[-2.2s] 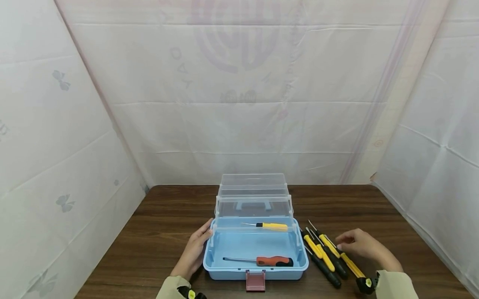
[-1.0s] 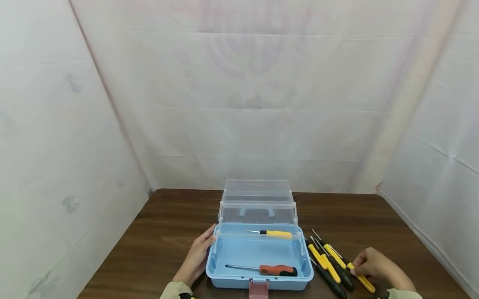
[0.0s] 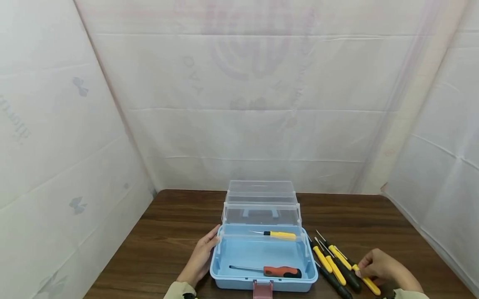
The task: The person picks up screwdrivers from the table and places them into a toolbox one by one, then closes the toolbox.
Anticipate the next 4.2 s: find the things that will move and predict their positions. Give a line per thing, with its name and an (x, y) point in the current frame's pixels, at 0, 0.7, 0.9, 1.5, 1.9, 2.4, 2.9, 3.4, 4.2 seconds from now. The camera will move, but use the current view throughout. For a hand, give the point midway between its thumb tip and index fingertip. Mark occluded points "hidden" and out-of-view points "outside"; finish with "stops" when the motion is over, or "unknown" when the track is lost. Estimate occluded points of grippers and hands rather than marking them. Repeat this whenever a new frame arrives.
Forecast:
yellow-handled flathead screwdriver: (359, 272) (359, 271) (359, 271) (359, 271) (359, 271) (357, 264) (355, 259) (348, 249) hidden
right hand: (353, 274) (353, 273) (352, 272) (351, 272) (352, 271) (350, 265) (348, 260) (341, 250) unknown

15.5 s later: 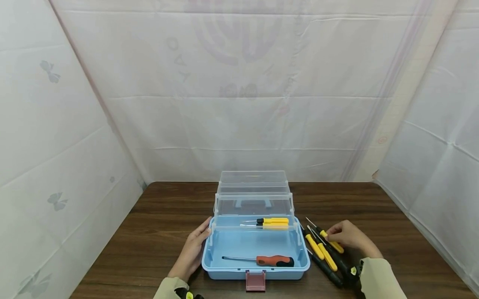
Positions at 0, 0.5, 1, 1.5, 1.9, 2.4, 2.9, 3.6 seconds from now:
yellow-handled screwdriver with black collar: (326, 236) (326, 233) (324, 230) (321, 226) (318, 223) (317, 219) (312, 216) hidden
right hand: (322, 239) (321, 236) (319, 233) (316, 230) (313, 226) (311, 222) (305, 218) unknown

